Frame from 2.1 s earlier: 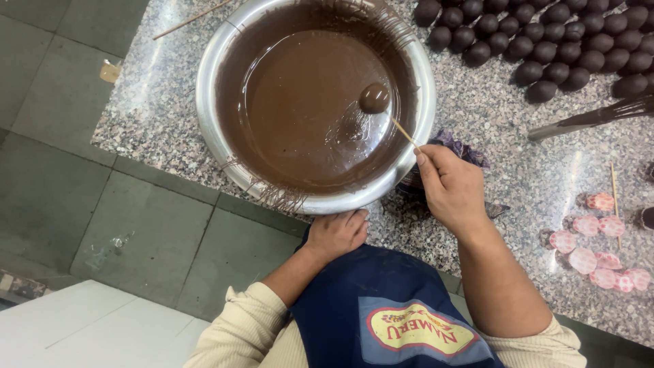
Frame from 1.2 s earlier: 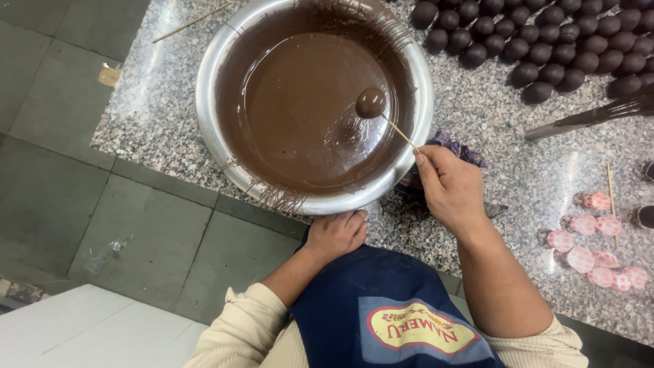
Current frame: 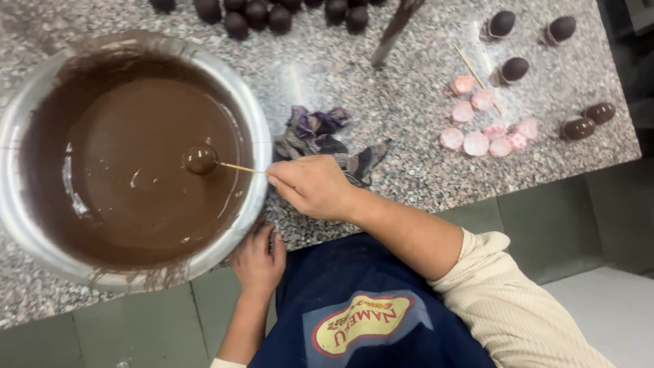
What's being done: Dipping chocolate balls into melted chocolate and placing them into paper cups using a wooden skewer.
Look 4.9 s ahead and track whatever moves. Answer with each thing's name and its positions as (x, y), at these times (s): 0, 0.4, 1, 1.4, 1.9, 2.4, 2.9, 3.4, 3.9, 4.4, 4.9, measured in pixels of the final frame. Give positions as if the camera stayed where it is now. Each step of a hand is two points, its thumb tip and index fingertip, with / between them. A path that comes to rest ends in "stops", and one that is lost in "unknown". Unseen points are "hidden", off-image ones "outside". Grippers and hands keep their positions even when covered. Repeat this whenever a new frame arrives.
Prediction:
wooden skewer with chocolate-stained tip: (243, 169) (356, 149) (460, 164) (453, 165) (448, 167) (442, 165) (428, 183) (427, 192) stops
glossy chocolate-coated ball: (200, 158) (314, 130) (435, 134) (432, 136) (427, 135) (420, 134) (409, 153) (402, 159) (411, 154) stops
pink checked paper cup: (452, 139) (452, 139) (452, 139) (452, 139) (428, 137) hidden hidden hidden (417, 155) stops
left hand: (278, 235)/(271, 225) (328, 212)/(325, 198) (372, 190)/(373, 175) (371, 188)/(372, 175) (371, 188)/(371, 174) (370, 187)/(371, 174) (365, 177)/(363, 162) (388, 175)/(387, 142) (406, 173)/(409, 134) stops
right hand: (273, 180)/(269, 174) (389, 163)/(383, 153) (473, 181)/(472, 176) (466, 183)/(465, 177) (458, 182)/(459, 177) (452, 180)/(451, 173) (442, 200)/(440, 193) (442, 213)/(442, 206) (450, 220)/(448, 220) stops

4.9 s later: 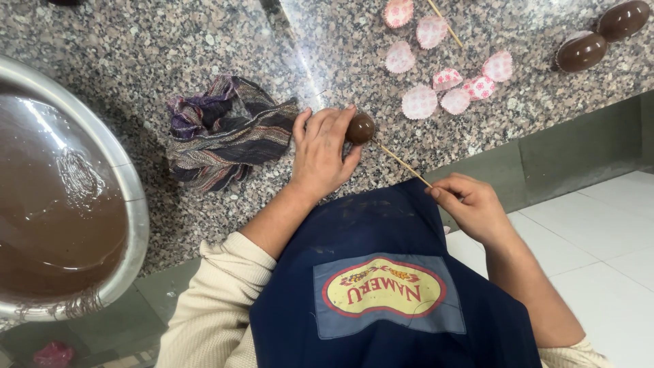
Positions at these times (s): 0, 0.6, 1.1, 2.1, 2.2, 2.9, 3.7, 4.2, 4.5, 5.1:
wooden skewer with chocolate-stained tip: (404, 165) (407, 166) (424, 166) (465, 132) (470, 134) (493, 141) (378, 123) (338, 125) (345, 134) (338, 131)
glossy chocolate-coated ball: (360, 128) (363, 127) (369, 127) (371, 135) (376, 137) (438, 144) (426, 133) (426, 133) (430, 128) (463, 116)
left hand: (358, 147)/(350, 107) (359, 146)/(353, 106) (361, 148)/(352, 108) (339, 140)/(345, 100) (342, 140)/(350, 103) (395, 141)/(405, 115) (364, 179)/(375, 168) (328, 171)/(333, 164) (329, 174)/(333, 168) (341, 168)/(346, 159)
right hand: (432, 193)/(432, 191) (433, 198)/(437, 195) (463, 202)/(464, 202) (496, 186)/(489, 186) (500, 187)/(493, 187) (520, 200)/(512, 198) (381, 180)/(369, 183) (365, 170)/(381, 139) (369, 162)/(399, 130) (399, 148)/(440, 117)

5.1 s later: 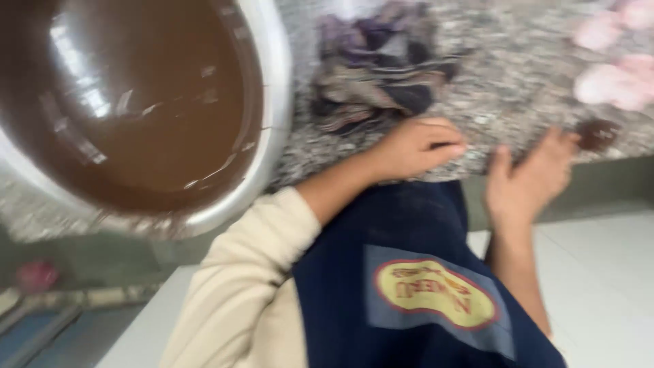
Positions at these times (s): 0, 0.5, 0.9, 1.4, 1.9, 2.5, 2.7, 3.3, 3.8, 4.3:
wooden skewer with chocolate-stained tip: (470, 114) (465, 109) (464, 109) (458, 109) (468, 98) (466, 87) (467, 87) (504, 89) (639, 95) outside
glossy chocolate-coated ball: (596, 135) (584, 131) (601, 132) (653, 120) outside outside outside outside stops
left hand: (459, 153)/(461, 145) (439, 149)/(441, 143) (438, 152)/(440, 146) (444, 151)/(446, 145) (467, 141)/(469, 136) (472, 130)/(473, 127) (473, 130)/(474, 127) (524, 153)/(528, 148) (482, 154)/(487, 139) (423, 170)/(427, 154)
right hand: (500, 148)/(558, 129) (486, 137)/(538, 117) (503, 139)/(554, 122) (553, 130)/(604, 114) (628, 118)/outside outside outside (532, 170)/(517, 159) (601, 151)/(592, 138) outside

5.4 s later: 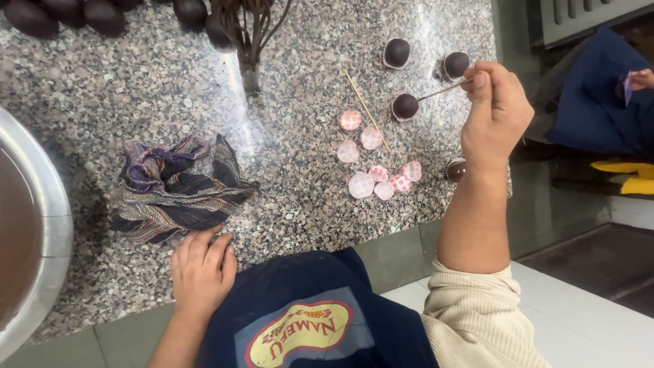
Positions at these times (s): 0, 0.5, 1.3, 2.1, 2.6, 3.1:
wooden skewer with chocolate-stained tip: (443, 91) (433, 96) (369, 171) (310, 221) (409, 197) (440, 224)
matte dark chocolate ball: (406, 105) (408, 106) (348, 162) (309, 195) (362, 182) (379, 203)
pink checked paper cup: (403, 113) (403, 113) (340, 170) (310, 180) (282, 178) (286, 177)
left hand: (230, 248)/(227, 234) (228, 246)/(227, 234) (272, 240)/(263, 207) (274, 216)/(283, 199) (263, 214)/(251, 198) (271, 208)/(274, 203)
right hand: (480, 70)/(477, 64) (453, 80)/(452, 76) (425, 148)/(420, 138) (341, 209)/(342, 195) (469, 202)/(459, 190) (502, 238)/(491, 223)

